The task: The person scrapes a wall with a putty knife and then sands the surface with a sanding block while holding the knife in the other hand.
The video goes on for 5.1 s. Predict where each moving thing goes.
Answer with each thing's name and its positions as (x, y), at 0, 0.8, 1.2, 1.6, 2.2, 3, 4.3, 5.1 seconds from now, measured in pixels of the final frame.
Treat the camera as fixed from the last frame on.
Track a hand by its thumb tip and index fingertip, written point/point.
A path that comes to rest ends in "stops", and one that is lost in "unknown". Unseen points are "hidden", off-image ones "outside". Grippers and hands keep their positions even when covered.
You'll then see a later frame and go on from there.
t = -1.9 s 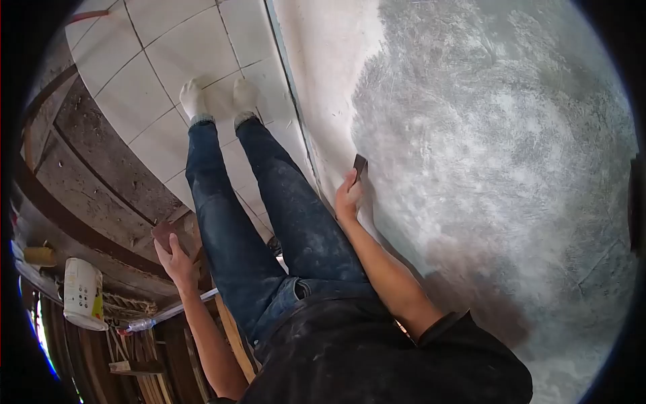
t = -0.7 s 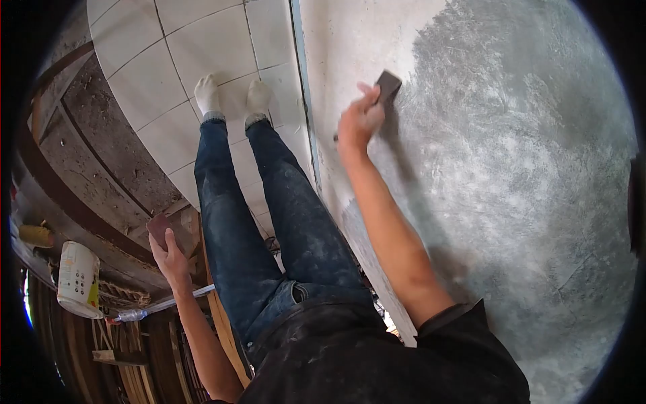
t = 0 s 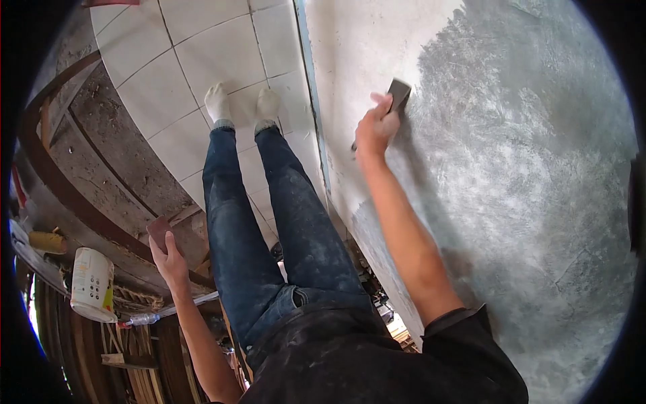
metal putty knife: (396, 99) (384, 127) (416, 118) (410, 109) (401, 103) (415, 111) (407, 84) (403, 97)
right hand: (385, 95)/(372, 94) (382, 138)/(377, 124) (422, 128)/(413, 115) (408, 118)/(403, 111) (394, 114)/(393, 107) (407, 121)/(403, 114) (401, 93)/(400, 90) (395, 113)/(394, 106)

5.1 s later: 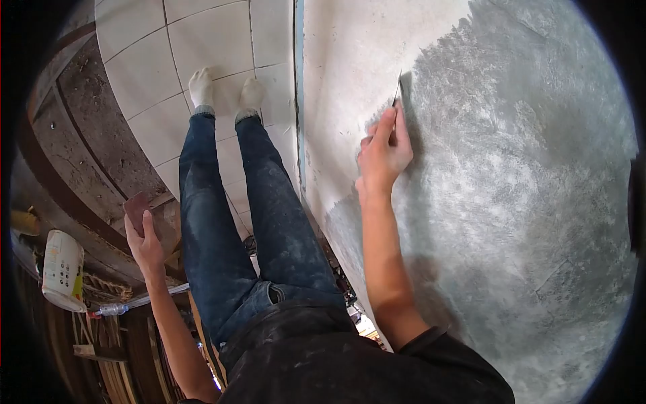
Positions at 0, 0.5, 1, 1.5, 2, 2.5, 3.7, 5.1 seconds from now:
metal putty knife: (396, 97) (399, 120) (389, 97) (383, 106) (385, 126) (378, 125) (370, 103) (373, 100)
reddish-brown sanding block: (136, 210) (137, 211) (141, 210) (140, 209) (140, 209) (150, 206) (150, 209) (145, 213)
left hand: (143, 210)/(136, 201) (144, 212)/(135, 202) (149, 211)/(140, 203) (146, 210)/(138, 200) (147, 211)/(139, 201) (156, 208)/(147, 200) (158, 212)/(144, 201) (152, 213)/(144, 206)
right hand: (386, 112)/(384, 106) (389, 134)/(391, 124) (383, 109)/(378, 104) (377, 119)/(367, 118) (381, 139)/(369, 137) (381, 133)/(358, 135) (374, 106)/(353, 120) (374, 104)/(362, 112)

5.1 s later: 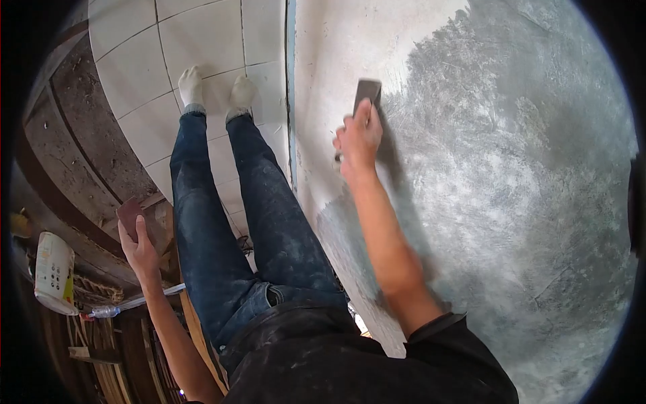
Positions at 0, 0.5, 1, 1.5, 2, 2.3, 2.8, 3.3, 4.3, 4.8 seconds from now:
metal putty knife: (364, 97) (359, 96) (363, 120) (364, 105) (357, 97) (359, 96) (355, 110) (352, 231) (352, 234) (356, 240)
reddish-brown sanding block: (130, 215) (129, 217) (130, 217) (129, 215) (128, 218) (130, 221) (131, 211) (382, 87) (407, 71) (409, 89)
left hand: (137, 216)/(130, 208) (136, 218)/(129, 210) (139, 218)/(130, 210) (136, 218)/(131, 209) (135, 220)/(127, 211) (137, 223)/(131, 214) (141, 213)/(139, 203) (385, 100)/(382, 79) (418, 87)/(399, 65) (421, 104)/(404, 84)
right hand: (365, 101)/(352, 110) (360, 103)/(346, 110) (364, 124)/(351, 129) (364, 110)/(350, 115) (358, 100)/(346, 101) (362, 98)/(347, 101) (357, 113)/(350, 125) (355, 239)/(355, 249) (351, 218)/(346, 227) (352, 215)/(349, 228)

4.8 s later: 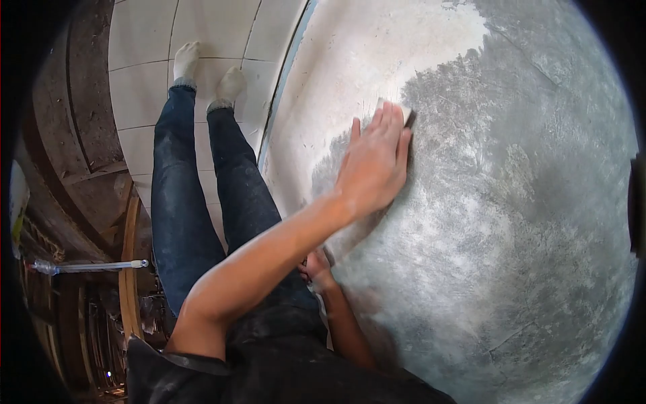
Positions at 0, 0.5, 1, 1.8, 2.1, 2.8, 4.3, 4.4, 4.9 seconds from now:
metal putty knife: (304, 262) (302, 259) (302, 255) (301, 253) (300, 255) (300, 251) (299, 246) (299, 232) (299, 241)
reddish-brown sanding block: (398, 115) (401, 113) (403, 93) (401, 92) (404, 111) (398, 95) (400, 99) (397, 85) (391, 97)
left hand: (406, 132)/(395, 110) (404, 126)/(393, 101) (406, 106)/(392, 84) (404, 106)/(389, 81) (407, 122)/(393, 98) (405, 111)/(390, 88) (403, 109)/(389, 87) (401, 96)/(386, 77) (400, 115)/(387, 92)

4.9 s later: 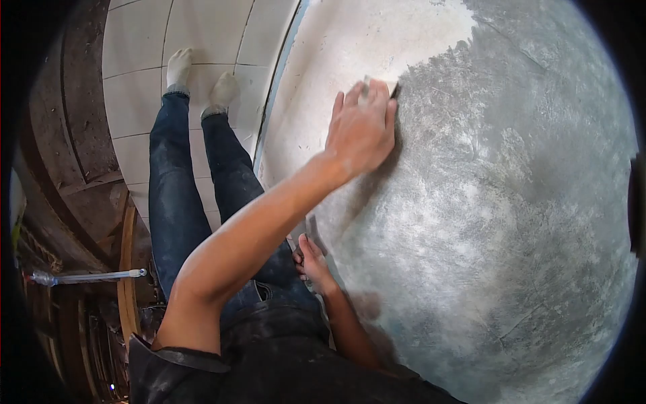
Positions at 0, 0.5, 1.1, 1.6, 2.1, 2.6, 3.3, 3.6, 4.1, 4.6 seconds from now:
metal putty knife: (298, 242) (302, 264) (299, 253) (298, 245) (298, 251) (300, 263) (297, 247) (297, 246) (299, 233) (299, 238)
reddish-brown sanding block: (385, 92) (409, 114) (396, 105) (385, 96) (384, 108) (384, 129) (379, 102) (385, 93) (388, 88) (383, 94)
left hand: (394, 108)/(380, 87) (415, 132)/(400, 105) (399, 123)/(387, 96) (390, 111)/(375, 88) (389, 122)/(374, 102) (389, 145)/(377, 121) (385, 114)/(369, 94) (389, 104)/(377, 88) (391, 101)/(376, 81) (390, 111)/(377, 91)

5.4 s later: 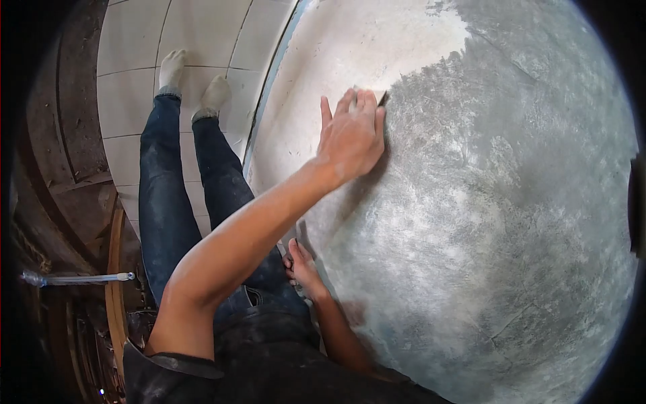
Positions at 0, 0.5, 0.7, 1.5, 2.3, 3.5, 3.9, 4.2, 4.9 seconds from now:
metal putty knife: (288, 241) (288, 257) (288, 252) (290, 261) (293, 268) (289, 246) (289, 240) (288, 250) (290, 258)
reddish-brown sanding block: (374, 100) (379, 101) (381, 94) (375, 119) (397, 127) (367, 107) (366, 99) (366, 119) (356, 133)
left hand: (381, 112)/(368, 94) (388, 113)/(373, 102) (391, 104)/(376, 103) (386, 135)/(379, 113) (402, 148)/(392, 117) (379, 122)/(371, 100) (376, 115)/(367, 96) (376, 133)/(369, 107) (366, 149)/(358, 131)

